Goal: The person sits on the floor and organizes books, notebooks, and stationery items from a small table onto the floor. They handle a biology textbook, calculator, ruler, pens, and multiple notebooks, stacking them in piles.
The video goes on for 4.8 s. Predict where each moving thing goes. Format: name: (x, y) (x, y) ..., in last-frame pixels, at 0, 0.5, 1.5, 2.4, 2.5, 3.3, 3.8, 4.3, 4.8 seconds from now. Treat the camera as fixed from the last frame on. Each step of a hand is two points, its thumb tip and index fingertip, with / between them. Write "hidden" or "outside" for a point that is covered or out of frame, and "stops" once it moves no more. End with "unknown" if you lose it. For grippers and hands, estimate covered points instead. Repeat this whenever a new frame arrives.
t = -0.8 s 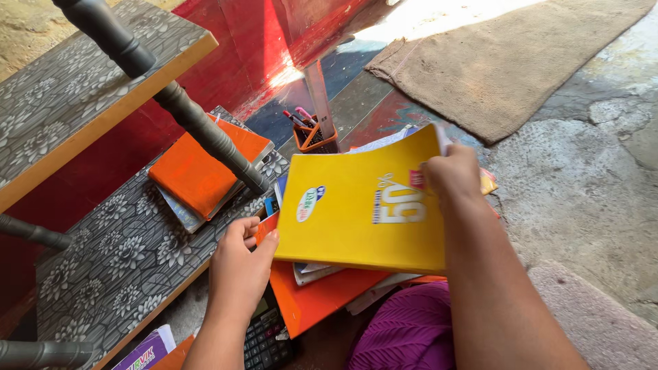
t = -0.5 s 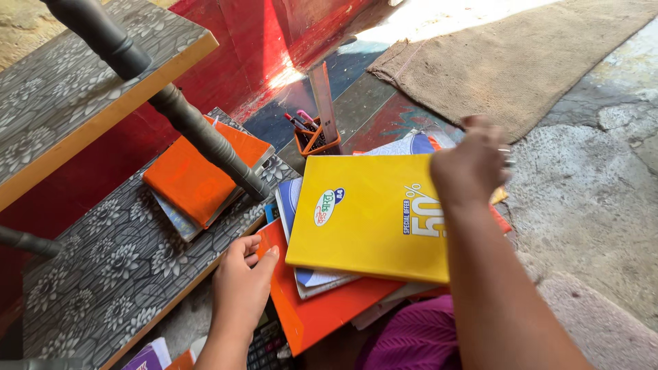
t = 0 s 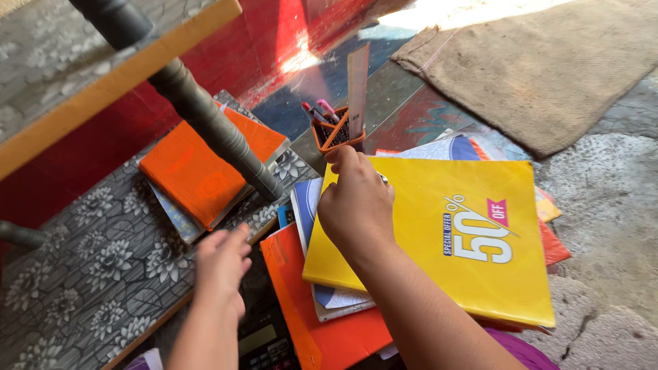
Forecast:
thick orange covered book: (206, 164) (206, 164) (163, 209) (198, 321) (225, 310) (416, 218) (464, 174) stops
thin orange folder: (324, 324) (324, 324) (324, 324) (324, 324) (324, 324) (324, 324) (387, 309) (390, 266) (370, 282)
left hand: (244, 228)/(230, 231) (205, 204)/(217, 212) (179, 258)/(169, 249) (281, 328)/(293, 315) (267, 322)/(278, 313) (323, 294)/(302, 302) (354, 283)/(341, 267) (369, 227)/(362, 219) (287, 224)/(264, 218)
right hand: (339, 185)/(333, 159) (339, 187)/(340, 169) (319, 199)/(318, 185) (284, 250)/(283, 225) (306, 238)/(301, 211) (475, 181)/(473, 149) (406, 188)/(407, 166) (385, 194)/(389, 164) (335, 202)/(337, 179)

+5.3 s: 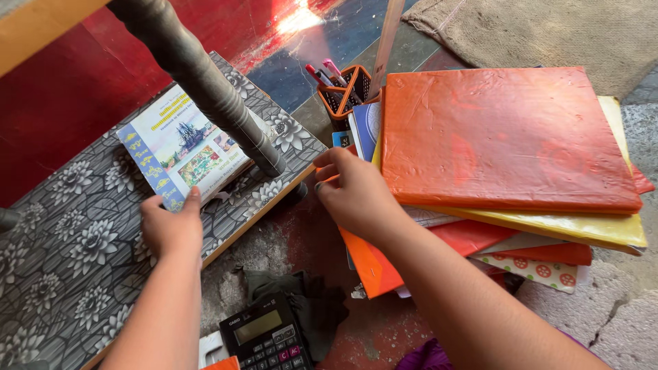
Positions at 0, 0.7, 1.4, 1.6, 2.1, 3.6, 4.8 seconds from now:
white illustrated textbook with blue border: (187, 144) (180, 156) (239, 281) (309, 254) (547, 197) (589, 282) (589, 282)
lime green book with colored squares: hidden hidden (175, 157) (175, 157) (175, 157) (189, 142) (374, 210)
left hand: (197, 192)/(162, 202) (194, 215)/(181, 220) (273, 362)/(274, 342) outside (272, 339)/(289, 333) (225, 190)/(188, 171) (471, 297)/(419, 252)
right hand: (324, 185)/(319, 163) (329, 181)/(325, 166) (288, 264)/(295, 232) (372, 229)/(367, 195) outside (359, 188)/(347, 159) (411, 153)/(411, 113)

